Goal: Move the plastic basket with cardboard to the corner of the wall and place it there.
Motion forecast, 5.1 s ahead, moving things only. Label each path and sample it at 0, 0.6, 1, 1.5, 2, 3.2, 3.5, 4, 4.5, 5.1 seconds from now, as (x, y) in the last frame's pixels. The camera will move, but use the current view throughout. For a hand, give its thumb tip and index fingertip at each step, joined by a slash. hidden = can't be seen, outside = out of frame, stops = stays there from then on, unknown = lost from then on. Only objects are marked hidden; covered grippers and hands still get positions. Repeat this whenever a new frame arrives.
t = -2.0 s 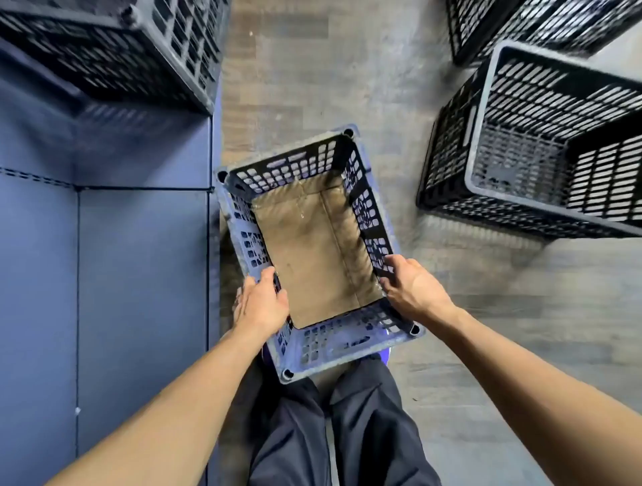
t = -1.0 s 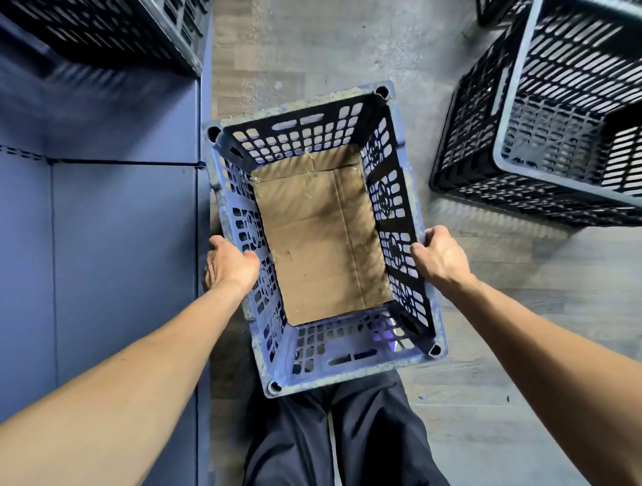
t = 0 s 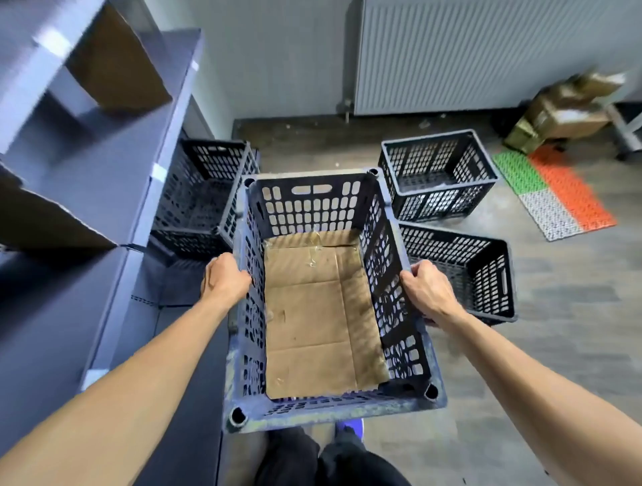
blue plastic basket lined with cardboard: (325, 306) (289, 246) (272, 198) (296, 141) (305, 110) (296, 41) (306, 23) (302, 11) (287, 10) (290, 23)
left hand: (239, 273)/(235, 275) (201, 189)/(191, 188) (190, 139)/(178, 143) (215, 92)/(201, 84) (230, 70)/(222, 64) (236, 13)/outside (246, 6)/outside (247, 6)/(244, 0) (240, 8)/(237, 16) (254, 27)/(254, 35)
right hand: (406, 273)/(405, 282) (396, 187)/(398, 202) (378, 135)/(381, 152) (382, 77)/(401, 99) (379, 46)/(386, 69) (354, 4)/(357, 17) outside/(360, 0) outside outside outside/(308, 5)

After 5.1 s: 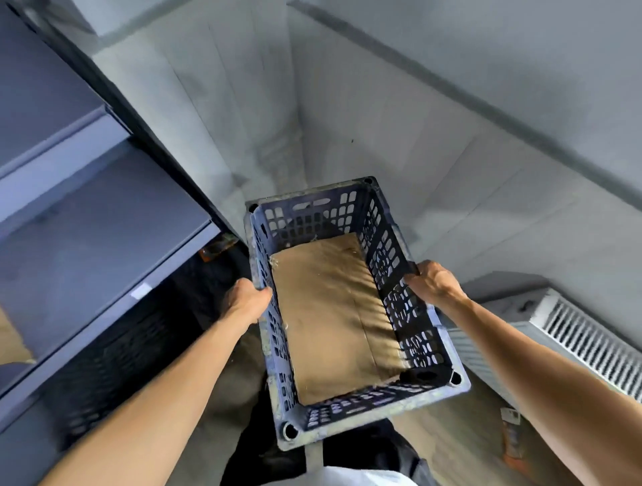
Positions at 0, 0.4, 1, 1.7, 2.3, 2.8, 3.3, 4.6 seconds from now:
blue plastic basket lined with cardboard: (338, 313) (339, 295) (338, 288) (341, 280) (349, 281) (353, 281) (358, 284) (368, 293)
left hand: (268, 288)/(258, 301) (285, 298)/(282, 307) (305, 304)/(299, 308) (327, 304)/(316, 313) (335, 303)/(322, 310) (334, 304)/(322, 305) (339, 324)/(340, 313) (357, 336)/(353, 329)
right hand: (408, 275)/(413, 277) (387, 260)/(393, 267) (374, 266)/(379, 268) (368, 263)/(376, 259) (385, 271)/(391, 262) (390, 293)/(395, 274) (366, 336)/(370, 333) (377, 360)/(381, 357)

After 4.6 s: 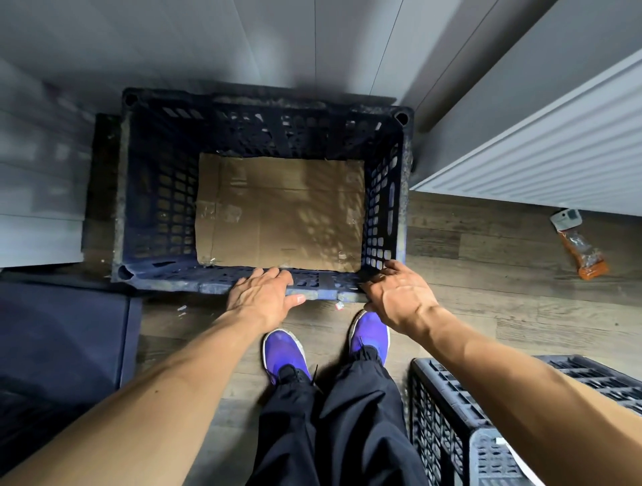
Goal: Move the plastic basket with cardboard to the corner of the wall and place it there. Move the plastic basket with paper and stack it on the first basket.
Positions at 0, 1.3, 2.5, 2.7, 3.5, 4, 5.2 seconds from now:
blue plastic basket lined with cardboard: (273, 200) (269, 202) (234, 222) stops
dark gray plastic basket with white paper: (492, 426) (492, 426) (492, 426) (492, 426) (516, 425) (503, 422) (436, 443)
left hand: (304, 291)/(292, 279) (316, 321)/(308, 282) outside outside (586, 485)/(598, 443) (608, 461)/(593, 433) outside
right hand: (363, 303)/(365, 288) (392, 310)/(383, 290) outside outside outside outside outside

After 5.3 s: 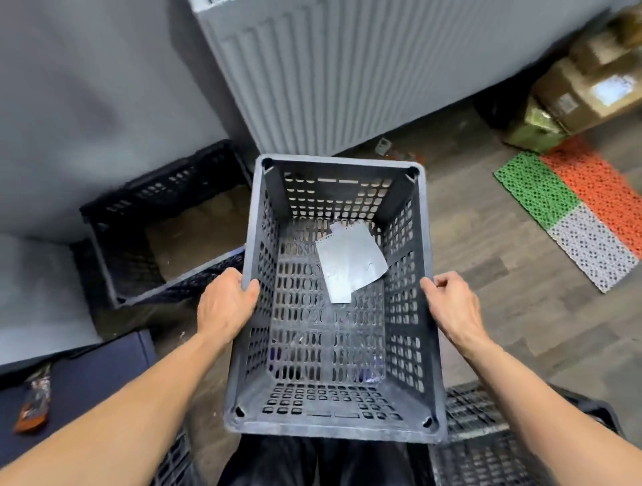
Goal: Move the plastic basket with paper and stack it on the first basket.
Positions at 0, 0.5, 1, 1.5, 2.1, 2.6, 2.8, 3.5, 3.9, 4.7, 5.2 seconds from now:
dark gray plastic basket with white paper: (336, 299) (344, 310) (341, 281) (332, 285) (253, 278) (193, 259) (176, 249) (156, 214) (156, 210) (160, 218) (149, 227)
left hand: (252, 278)/(239, 291) (219, 280)/(199, 297) (234, 269)/(214, 286) (211, 277)/(188, 299) (62, 302)/(38, 343) outside outside (43, 270)/(58, 279) (77, 260)/(94, 268) (93, 268)/(112, 271) (84, 273)/(107, 276)
right hand: (427, 279)/(431, 292) (401, 252)/(411, 270) (420, 242)/(433, 256) (426, 219)/(440, 231) (265, 168)/(282, 168) (110, 145)/(137, 141) (79, 132)/(96, 123) (21, 106)/(32, 111) (44, 113)/(51, 116) (98, 121)/(74, 115) (112, 118)/(94, 115)

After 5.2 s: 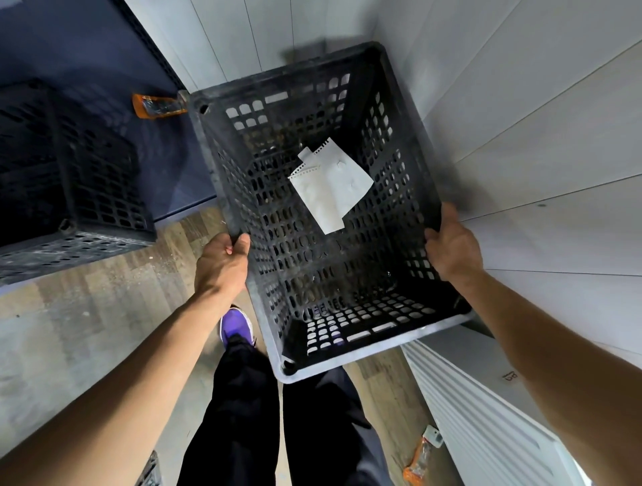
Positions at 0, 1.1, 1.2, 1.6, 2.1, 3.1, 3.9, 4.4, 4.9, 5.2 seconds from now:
dark gray plastic basket with white paper: (326, 215) (345, 230) (345, 228) (346, 229) (344, 229) (345, 212) (335, 240) (322, 235) (326, 232) (327, 229)
left hand: (245, 230)/(245, 245) (268, 246)/(270, 261) (271, 249)/(273, 265) (270, 248)/(274, 263) (273, 250)/(273, 264) (277, 263)/(271, 252) (279, 292)/(274, 265) (274, 292)/(270, 260) (268, 288)/(275, 263) (260, 243)/(260, 240)
right hand: (433, 232)/(437, 207) (451, 235)/(461, 211) (453, 232)/(465, 202) (448, 233)/(463, 201) (441, 243)/(466, 206) (296, 278)/(315, 278) (297, 338)/(307, 331) (303, 355)/(305, 340) (298, 336)/(305, 329) (300, 331)/(302, 322)

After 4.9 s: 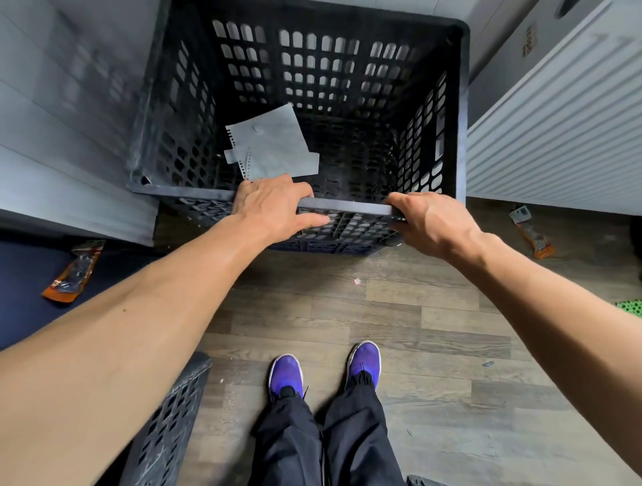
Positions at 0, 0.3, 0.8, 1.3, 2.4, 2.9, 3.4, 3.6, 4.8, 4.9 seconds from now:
dark gray plastic basket with white paper: (311, 125) (308, 123) (303, 128) (307, 132) (312, 133) (310, 136) (309, 140) (307, 138) (299, 128) (299, 126)
left hand: (331, 214)/(309, 204) (282, 202)/(279, 205) (269, 202)/(271, 205) (276, 212)/(285, 210) (284, 215)/(281, 218) (276, 214)/(282, 215) (290, 220)/(287, 215) (256, 222)/(256, 212) (206, 202)/(210, 203) (208, 200)/(209, 204)
right hand: (390, 217)/(387, 208) (387, 212)/(379, 209) (389, 203)/(386, 202) (394, 217)/(391, 213) (388, 217)/(388, 216) (389, 218)/(394, 217) (389, 221)/(395, 220) (372, 225)/(372, 210) (302, 209)/(323, 208) (301, 208)/(323, 208)

